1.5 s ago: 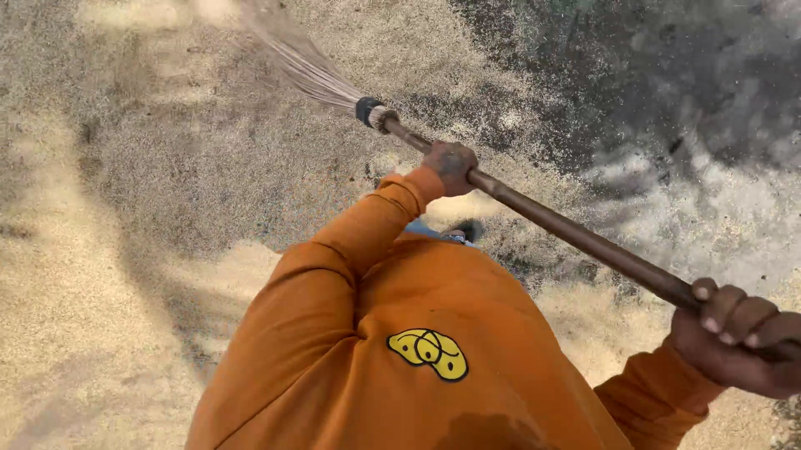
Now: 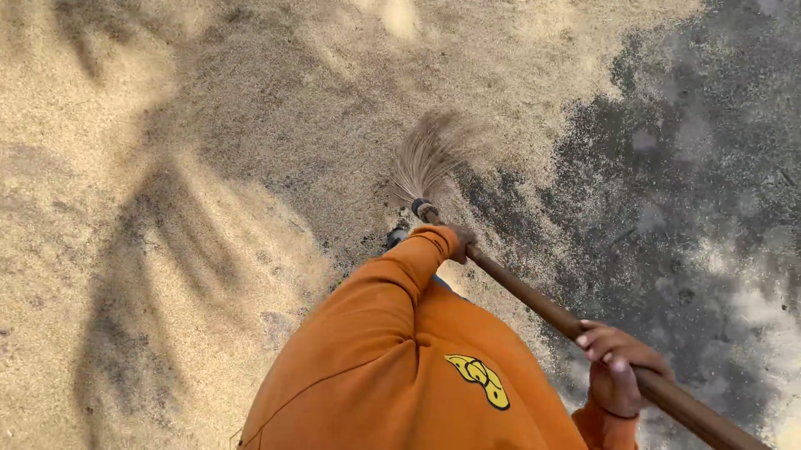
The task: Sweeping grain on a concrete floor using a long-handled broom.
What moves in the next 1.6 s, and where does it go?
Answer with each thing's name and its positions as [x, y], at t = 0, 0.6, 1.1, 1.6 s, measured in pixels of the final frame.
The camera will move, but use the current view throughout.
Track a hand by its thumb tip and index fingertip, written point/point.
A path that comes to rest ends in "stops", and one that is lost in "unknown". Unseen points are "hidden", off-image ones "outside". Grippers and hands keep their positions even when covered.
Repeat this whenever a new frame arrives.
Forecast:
long-handled straw broom: [488, 265] [407, 192] [395, 342] [478, 272]
left hand: [467, 263]/[462, 254] [395, 203]/[392, 201] [435, 296]/[429, 302] [485, 311]/[483, 316]
right hand: [624, 365]/[614, 364] [633, 210]/[610, 227] unknown

